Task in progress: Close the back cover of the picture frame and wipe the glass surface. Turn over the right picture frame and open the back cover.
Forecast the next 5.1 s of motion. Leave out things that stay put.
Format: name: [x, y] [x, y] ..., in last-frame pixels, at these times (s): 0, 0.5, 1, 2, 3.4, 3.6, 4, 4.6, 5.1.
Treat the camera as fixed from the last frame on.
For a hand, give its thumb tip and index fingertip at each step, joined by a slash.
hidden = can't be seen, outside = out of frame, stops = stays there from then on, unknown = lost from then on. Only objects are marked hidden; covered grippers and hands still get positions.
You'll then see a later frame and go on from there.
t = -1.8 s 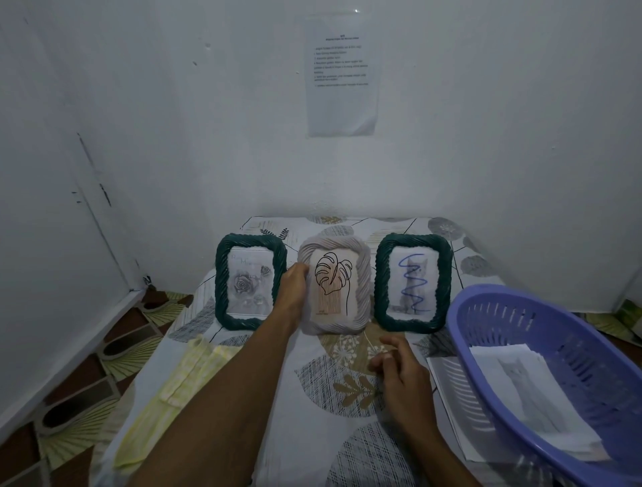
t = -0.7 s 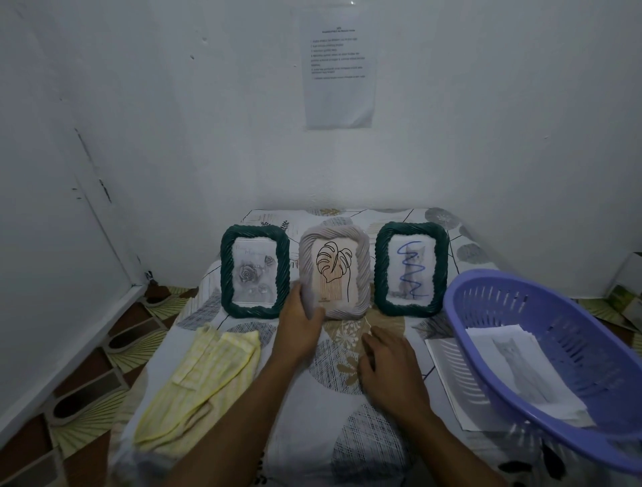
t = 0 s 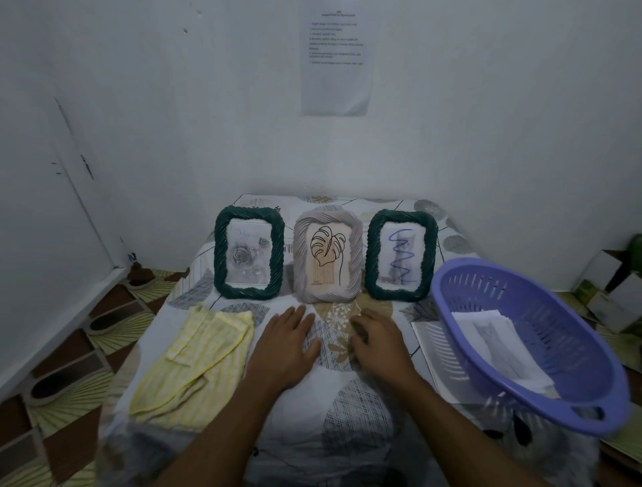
green woven picture frame: [401, 255] [400, 255] [409, 215] [357, 303] [339, 371] [341, 369] [361, 342] [335, 311] [345, 311]
brown cardboard back cover: hidden hidden hidden hidden [339, 372] [341, 369] [360, 342] [334, 312] [346, 311]
white paper with gray sketch: [401, 256] [400, 256] [409, 216] hidden hidden hidden hidden hidden hidden
left hand: [318, 337]/[309, 309] [319, 338]/[310, 312] [320, 338]/[311, 314] [351, 320]/[344, 309] [298, 304]/[297, 311] [299, 303]/[300, 309] [305, 328]/[311, 313] [288, 309]/[287, 289] [319, 348]/[298, 286]
right hand: [353, 335]/[352, 320] [425, 233]/[428, 211] [445, 205]/[447, 189] [354, 265]/[373, 259] [381, 310]/[383, 312] [386, 308]/[382, 305] [407, 295]/[407, 296] [380, 319]/[378, 295] [373, 357]/[391, 298]

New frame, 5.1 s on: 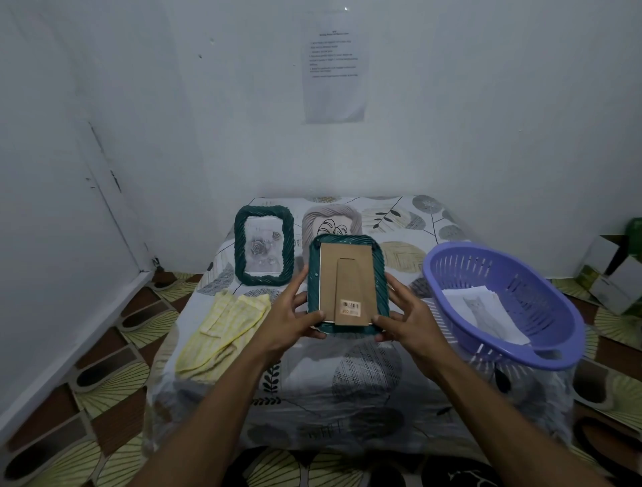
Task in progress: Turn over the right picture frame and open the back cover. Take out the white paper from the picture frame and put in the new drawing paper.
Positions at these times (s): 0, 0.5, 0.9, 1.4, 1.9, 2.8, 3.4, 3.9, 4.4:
green woven picture frame: [347, 285] [353, 294] [361, 321] [362, 325] stops
brown cardboard back cover: [347, 284] [352, 293] [362, 319] [362, 323] [367, 320] [360, 320] [301, 321] [305, 326] [287, 326]
left hand: [326, 314]/[307, 266] [325, 318]/[313, 276] [322, 323]/[328, 301] [343, 318]/[344, 306] [358, 311]/[356, 300] [339, 306]/[340, 293] [278, 310]/[282, 298] [313, 329]/[310, 308] [354, 317]/[339, 308]
right hand: [371, 321]/[386, 273] [383, 325]/[389, 282] [394, 342]/[391, 304] [398, 320]/[392, 305] [400, 318]/[394, 307] [396, 318]/[391, 307] [393, 323]/[386, 312] [389, 324]/[386, 313] [386, 322]/[387, 310]

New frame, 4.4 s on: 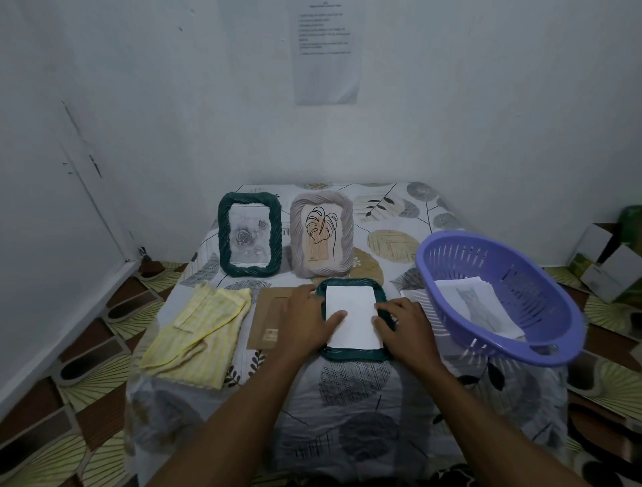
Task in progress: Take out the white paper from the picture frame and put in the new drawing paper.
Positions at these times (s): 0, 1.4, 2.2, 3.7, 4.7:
white paper with gray sketch: [352, 316] [357, 315] [410, 303] hidden hidden
white paper with cat drawing: [478, 307] [478, 307] hidden [451, 288] [366, 288]
left hand: [343, 310]/[328, 300] [332, 313]/[327, 300] [368, 302]/[365, 288] [436, 279]/[414, 255] [337, 278]/[331, 261]
right hand: [377, 315]/[378, 302] [374, 313]/[376, 302] [429, 288]/[433, 275] [449, 296]/[468, 301] [383, 279]/[382, 268]

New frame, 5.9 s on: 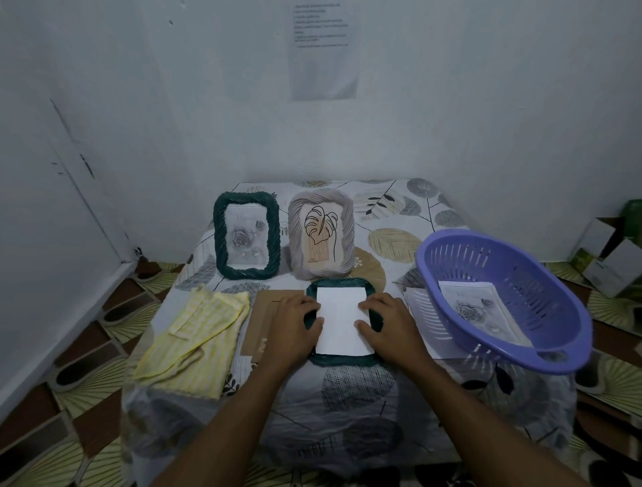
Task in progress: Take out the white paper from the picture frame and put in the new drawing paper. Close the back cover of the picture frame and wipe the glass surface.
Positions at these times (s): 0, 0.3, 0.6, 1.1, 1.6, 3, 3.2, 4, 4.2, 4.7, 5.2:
brown cardboard back cover: [265, 322] [265, 322] [265, 322] [275, 322] [283, 306] [344, 319] [345, 320] [346, 321] [346, 322] [346, 321] [347, 315]
left hand: [320, 313]/[318, 301] [322, 312]/[318, 300] [321, 312]/[319, 301] [282, 316]/[264, 311] [290, 294]/[278, 305] [323, 317]/[322, 299] [323, 318]/[323, 301] [325, 322]/[322, 301] [325, 321]/[321, 299] [325, 319]/[321, 292] [324, 318]/[320, 298]
right hand: [357, 320]/[360, 303] [358, 319]/[360, 302] [358, 319]/[360, 302] [358, 317]/[360, 301] [359, 314]/[359, 298] [364, 312]/[362, 302] stops

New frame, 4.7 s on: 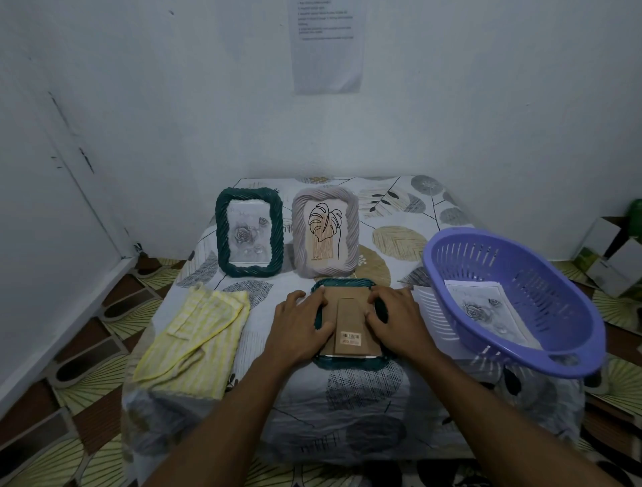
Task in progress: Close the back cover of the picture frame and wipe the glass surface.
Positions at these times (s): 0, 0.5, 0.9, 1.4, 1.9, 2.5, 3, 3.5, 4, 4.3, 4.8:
green woven picture frame: [349, 324] [351, 317] [351, 321] [351, 318] [351, 321] [353, 317] [340, 294] [338, 307] [345, 296] [337, 293] [336, 297]
left hand: [329, 318]/[325, 291] [328, 317]/[325, 297] [329, 353]/[318, 340] [326, 354]/[323, 340] [326, 353]/[323, 340] [365, 307]/[350, 293] [344, 283]/[347, 281] [301, 305]/[316, 301] [287, 288]/[307, 287] [231, 325]/[220, 316] [243, 270]/[249, 280]
right hand: [367, 311]/[370, 303] [370, 310]/[371, 301] [382, 352]/[389, 342] [379, 355]/[385, 344] [380, 353]/[379, 341] [400, 311]/[385, 301] [392, 290]/[382, 276] [376, 293]/[368, 282] [386, 277]/[378, 268] [376, 276]/[368, 264] [375, 276]/[367, 266]

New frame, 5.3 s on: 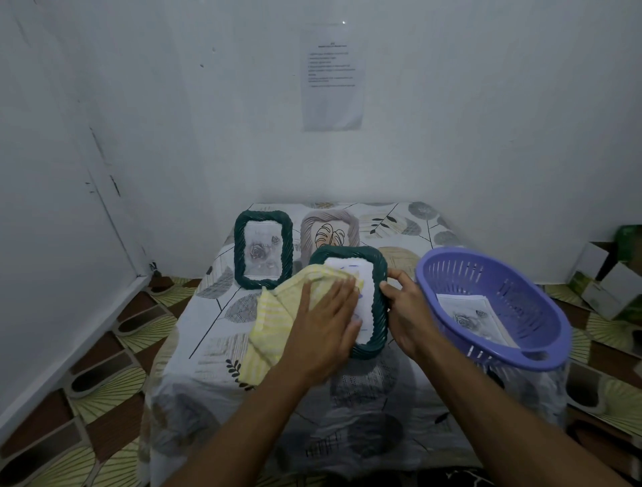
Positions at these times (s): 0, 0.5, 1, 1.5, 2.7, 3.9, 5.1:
white paper with cat drawing: [356, 299] [359, 294] [357, 311] [359, 303] [358, 285] [360, 300] [352, 295]
yellow striped cloth: [293, 319] [302, 322] [303, 314] [312, 313] [316, 322] [315, 310] [240, 335]
left hand: [355, 315]/[355, 285] [364, 325]/[361, 297] [346, 306]/[351, 278] [343, 304]/[344, 275] [370, 348]/[380, 320] [358, 297]/[352, 265] [253, 337]/[251, 316]
right hand: [380, 283]/[374, 273] [384, 279]/[377, 269] [376, 286]/[369, 274] [385, 280]/[377, 269] [391, 275]/[384, 268] [382, 279]/[374, 269] [386, 277]/[380, 267]

